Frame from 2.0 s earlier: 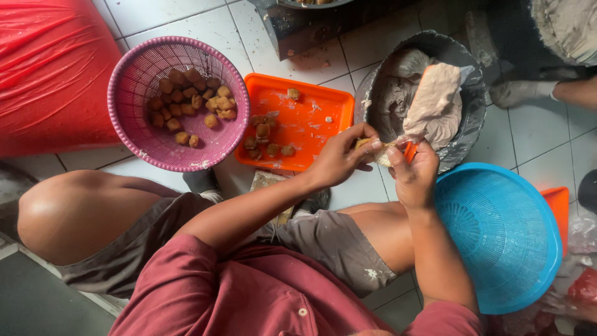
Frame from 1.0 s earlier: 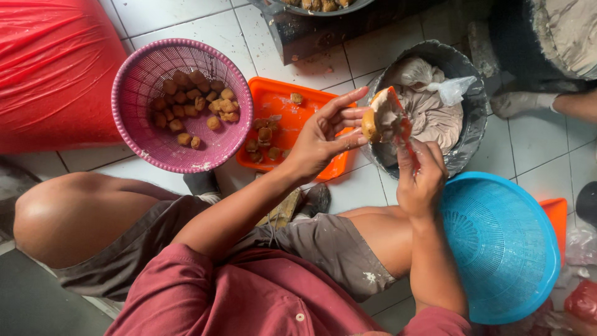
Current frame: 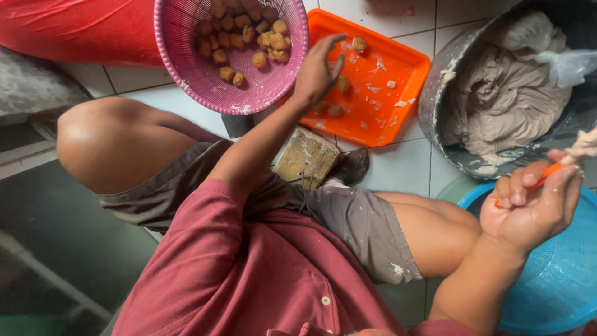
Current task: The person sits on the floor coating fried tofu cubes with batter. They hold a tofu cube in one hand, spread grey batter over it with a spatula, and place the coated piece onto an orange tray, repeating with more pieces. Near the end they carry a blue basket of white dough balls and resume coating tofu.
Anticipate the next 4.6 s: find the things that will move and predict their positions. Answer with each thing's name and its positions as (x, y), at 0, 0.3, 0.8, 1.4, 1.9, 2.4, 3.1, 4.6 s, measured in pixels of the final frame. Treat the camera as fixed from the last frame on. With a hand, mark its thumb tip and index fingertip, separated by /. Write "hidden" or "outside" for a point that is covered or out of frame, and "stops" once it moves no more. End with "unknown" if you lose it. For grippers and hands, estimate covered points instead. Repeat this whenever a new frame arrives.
orange spatula: (576, 154) (580, 152) (596, 108) (547, 97) (495, 101) (499, 103) (462, 109) (481, 104)
fried tofu cube: hidden hidden (307, 18) (456, 145) (439, 98) (464, 125) (394, 53) (338, 53)
fried tofu cube: (238, 79) (238, 79) (238, 79) (238, 79) (238, 79) (238, 79) (238, 79) (227, 75)
left hand: (341, 52)/(340, 29) (266, 42)/(261, 21) (313, 10)/(310, 7) (435, 141)/(444, 130) (452, 107)/(452, 105) (446, 134)/(466, 93) (398, 74)/(396, 58) (241, 77)/(233, 78)
right hand: (576, 175)/(550, 163) (576, 173)/(549, 163) (529, 151)/(518, 158) (473, 151)/(477, 147) (487, 146)/(460, 142) (491, 144)/(494, 129) (473, 147)/(485, 136) (478, 125)/(468, 119)

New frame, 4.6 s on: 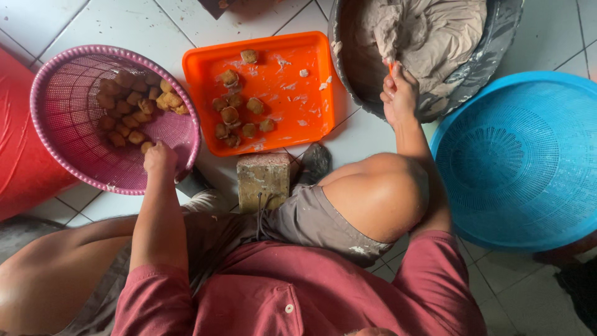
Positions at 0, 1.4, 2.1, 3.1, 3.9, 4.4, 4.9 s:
orange spatula: (388, 42) (379, 58) (372, 57) (340, 90) (344, 102) (339, 99) (560, 49)
fried tofu cube: (147, 147) (304, 146) (325, 144) (268, 108) (279, 107) (215, 83) (202, 75)
left hand: (166, 139)/(161, 142) (317, 137)/(312, 116) (313, 141)/(323, 128) (284, 109)/(284, 89) (292, 134)/(294, 99) (217, 88)/(227, 73) (151, 64)/(148, 46)
right hand: (397, 63)/(385, 62) (331, 140)/(348, 125) (348, 131)/(348, 133) (357, 133)/(333, 136) (365, 135)/(380, 125) (366, 138)/(367, 130) (549, 92)/(505, 94)

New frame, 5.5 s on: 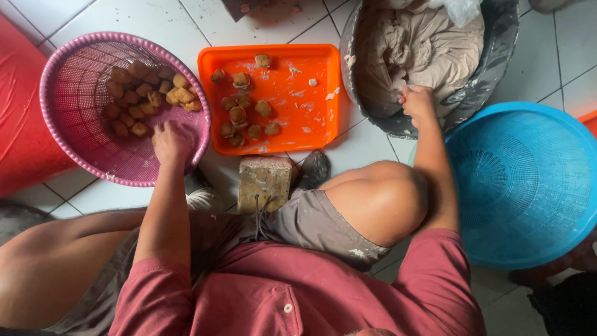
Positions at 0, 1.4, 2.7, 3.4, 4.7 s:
orange spatula: (401, 82) (410, 54) (350, 87) (325, 118) (430, 89)
fried tofu cube: hidden (324, 152) (298, 121) (274, 117) (249, 63)
left hand: (185, 125)/(171, 116) (345, 155)/(336, 122) (293, 148)/(292, 78) (278, 121)/(252, 96) (178, 143)/(159, 131)
right hand: (399, 81)/(395, 86) (358, 126)/(373, 112) (367, 120)/(365, 109) (350, 149)/(350, 140) (434, 114)/(429, 112)

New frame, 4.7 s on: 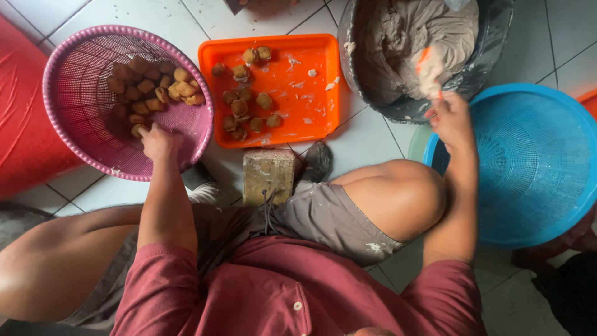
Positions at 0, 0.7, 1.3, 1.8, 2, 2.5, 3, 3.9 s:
orange spatula: (429, 73) (395, 43) (490, 16) (415, 55) (423, 54) (407, 62) (375, 78) (361, 86)
fried tofu cube: (138, 131) (144, 110) (149, 88) (369, 111) (369, 109) (362, 123) (324, 76) (285, 55)
left hand: (179, 139)/(160, 128) (182, 135)/(160, 133) (157, 78)/(160, 71) (369, 105)/(374, 94) (364, 107)/(372, 98) (359, 123)/(363, 111) (329, 71)/(330, 75) (298, 74)/(292, 45)
right hand: (434, 97)/(429, 96) (401, 57)/(390, 59) (472, 67)/(464, 69) (366, 129)/(385, 114) (374, 121)/(388, 111) (371, 131)/(376, 124) (391, 112)/(366, 124) (387, 112)/(398, 100)

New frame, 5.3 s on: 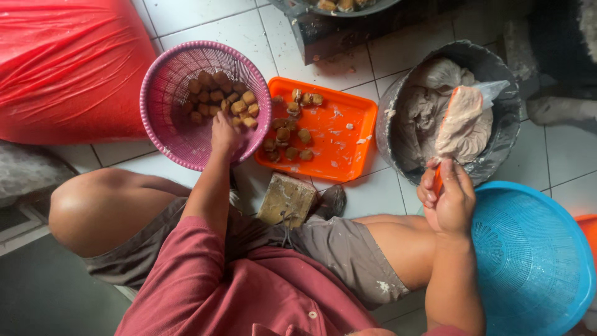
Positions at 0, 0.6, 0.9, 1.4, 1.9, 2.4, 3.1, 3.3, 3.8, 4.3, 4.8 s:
orange spatula: (456, 128) (453, 127) (441, 128) (459, 120) (457, 119) (424, 119) (424, 123) (436, 126) (495, 133) (425, 149) (426, 133)
fried tofu cube: hidden hidden (294, 84) (405, 161) (404, 130) (400, 121) (325, 85) (301, 133) (288, 95) stops
fried tofu cube: hidden hidden (236, 140) (236, 140) (236, 140) (236, 140) (236, 140) (236, 140) (237, 140) (238, 140) (242, 125)
left hand: (238, 122)/(226, 109) (252, 121)/(248, 115) (299, 83)/(298, 78) (400, 158)/(390, 168) (392, 128)/(396, 135) (381, 116)/(398, 115) (325, 94)/(339, 89) (300, 119)/(309, 121) (253, 84)/(257, 79) (249, 143)/(239, 129) (244, 138)/(239, 141)
right hand: (451, 161)/(433, 166) (444, 165)/(428, 168) (414, 172)/(415, 176) (415, 168)/(416, 162) (440, 157)/(418, 160) (431, 154)/(423, 151) (434, 158)/(434, 156) (441, 162)/(430, 160) (488, 161)/(476, 157) (428, 149)/(419, 150) (432, 150)/(422, 144)

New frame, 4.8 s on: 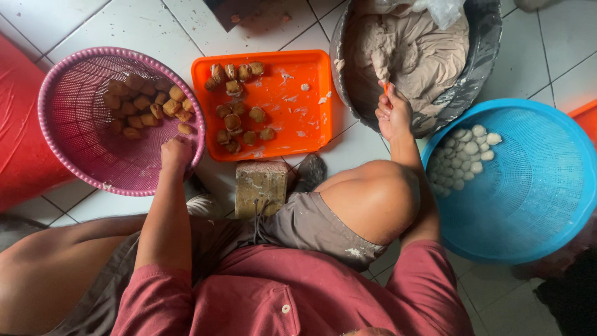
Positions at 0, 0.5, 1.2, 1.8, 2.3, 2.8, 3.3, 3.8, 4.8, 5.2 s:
orange spatula: (382, 65) (425, 39) (347, 58) (321, 76) (330, 90) (292, 112) (357, 80) (406, 55) (353, 72) (349, 76)
fried tofu cube: (176, 125) (167, 106) (311, 131) (273, 78) (276, 94) (232, 84) (247, 115) (246, 85) stops
fried tofu cube: (185, 129) (185, 129) (185, 129) (185, 129) (185, 129) (185, 129) (185, 129) (179, 118) (320, 138) (314, 126)
left hand: (190, 133)/(188, 137) (171, 100)/(165, 94) (304, 133)/(314, 121) (273, 99)/(277, 74) (285, 116)/(285, 71) (247, 92)/(240, 71) (252, 106)/(254, 105) (181, 113)/(162, 109) (321, 155)/(311, 131) (313, 136)/(310, 118)
right hand: (393, 83)/(381, 80) (423, 90)/(419, 87) (330, 128)/(332, 122) (334, 118)/(318, 115) (348, 122)/(362, 110) (320, 137)/(323, 124) (365, 122)/(356, 116) (421, 104)/(393, 113) (325, 139)/(337, 131) (323, 145)/(333, 135)

